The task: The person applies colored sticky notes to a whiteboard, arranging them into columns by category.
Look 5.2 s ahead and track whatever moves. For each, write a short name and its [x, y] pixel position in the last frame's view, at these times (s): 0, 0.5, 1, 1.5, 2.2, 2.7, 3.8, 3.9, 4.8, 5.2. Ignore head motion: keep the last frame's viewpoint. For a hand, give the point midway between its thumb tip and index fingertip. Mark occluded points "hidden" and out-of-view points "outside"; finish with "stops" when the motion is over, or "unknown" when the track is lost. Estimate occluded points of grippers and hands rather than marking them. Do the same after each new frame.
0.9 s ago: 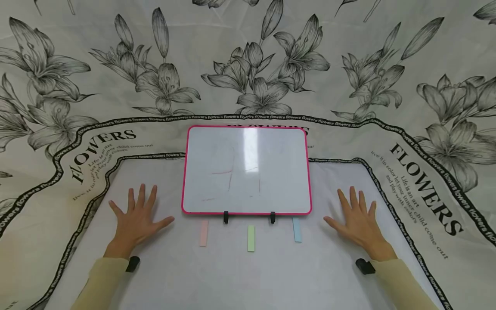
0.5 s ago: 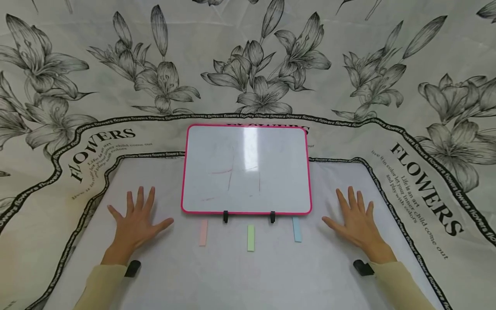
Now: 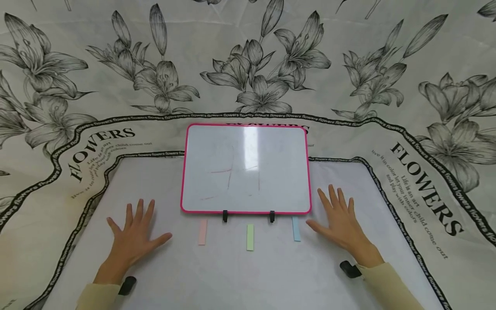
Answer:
right hand: [320, 205] [283, 209] [239, 227] [217, 239] [211, 238] [210, 240] [210, 240] [211, 240] [212, 229] [212, 227]

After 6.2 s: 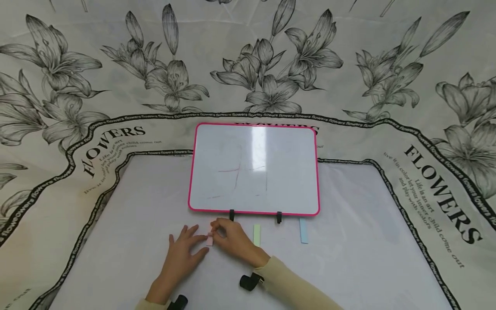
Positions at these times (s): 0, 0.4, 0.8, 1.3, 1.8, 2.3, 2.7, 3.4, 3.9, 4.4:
pink sticky note: [211, 232] [212, 233] [215, 228] [215, 229] [215, 229] [218, 228] [219, 226] [222, 224] [225, 221] [229, 219]
right hand: [220, 232] [222, 234] [224, 234] [224, 233] [225, 231] [232, 226] [234, 224] [239, 221] [242, 217] [245, 216]

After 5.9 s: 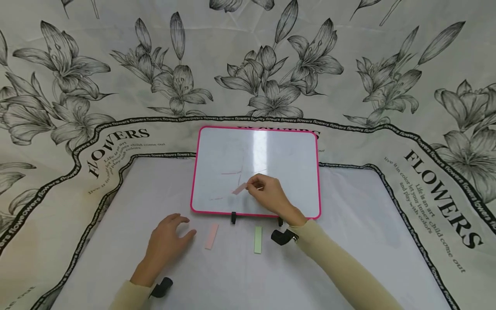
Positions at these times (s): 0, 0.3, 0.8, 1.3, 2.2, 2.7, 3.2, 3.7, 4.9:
pink sticky note: [240, 189] [239, 178] [236, 161] [231, 151] [222, 135] [220, 136] [217, 137] [213, 142] [215, 144]
left hand: [199, 226] [191, 214] [188, 181] [204, 168] [212, 173] [208, 182] [204, 182] [204, 180] [202, 175]
right hand: [255, 187] [254, 175] [250, 157] [245, 149] [235, 133] [234, 134] [230, 132] [225, 139] [225, 152]

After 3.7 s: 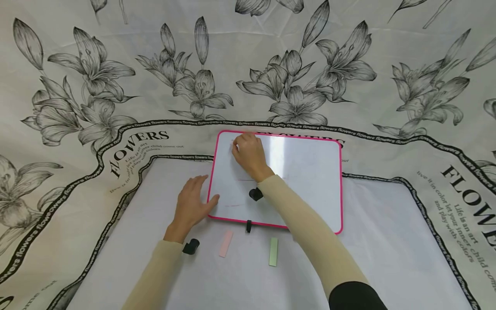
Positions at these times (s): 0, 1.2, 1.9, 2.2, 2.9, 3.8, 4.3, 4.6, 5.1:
left hand: [220, 185] [219, 180] [218, 180] [217, 179] [219, 174] [234, 155] [238, 152] [240, 154] [241, 150]
right hand: [243, 144] [243, 157] [239, 158] [240, 158] [242, 159] [241, 166] stops

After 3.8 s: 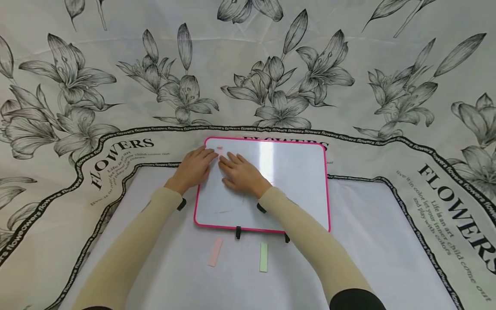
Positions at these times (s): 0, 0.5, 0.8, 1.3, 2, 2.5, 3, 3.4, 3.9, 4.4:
left hand: [221, 160] [225, 157] [227, 158] [228, 155] stops

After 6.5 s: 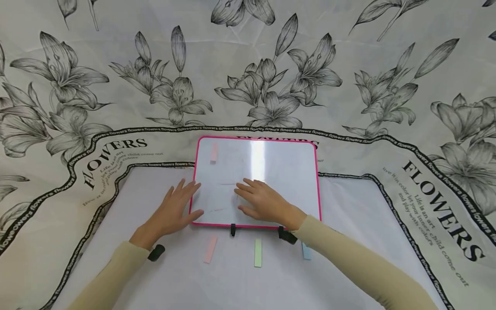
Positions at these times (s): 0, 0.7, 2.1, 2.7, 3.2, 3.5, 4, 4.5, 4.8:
left hand: [210, 198] [188, 235] [189, 247] [194, 253] [203, 263] [210, 264] [217, 259] stops
right hand: [245, 198] [240, 231] [215, 257] [216, 255] [218, 253] [219, 250] [220, 248] [221, 248] [224, 246]

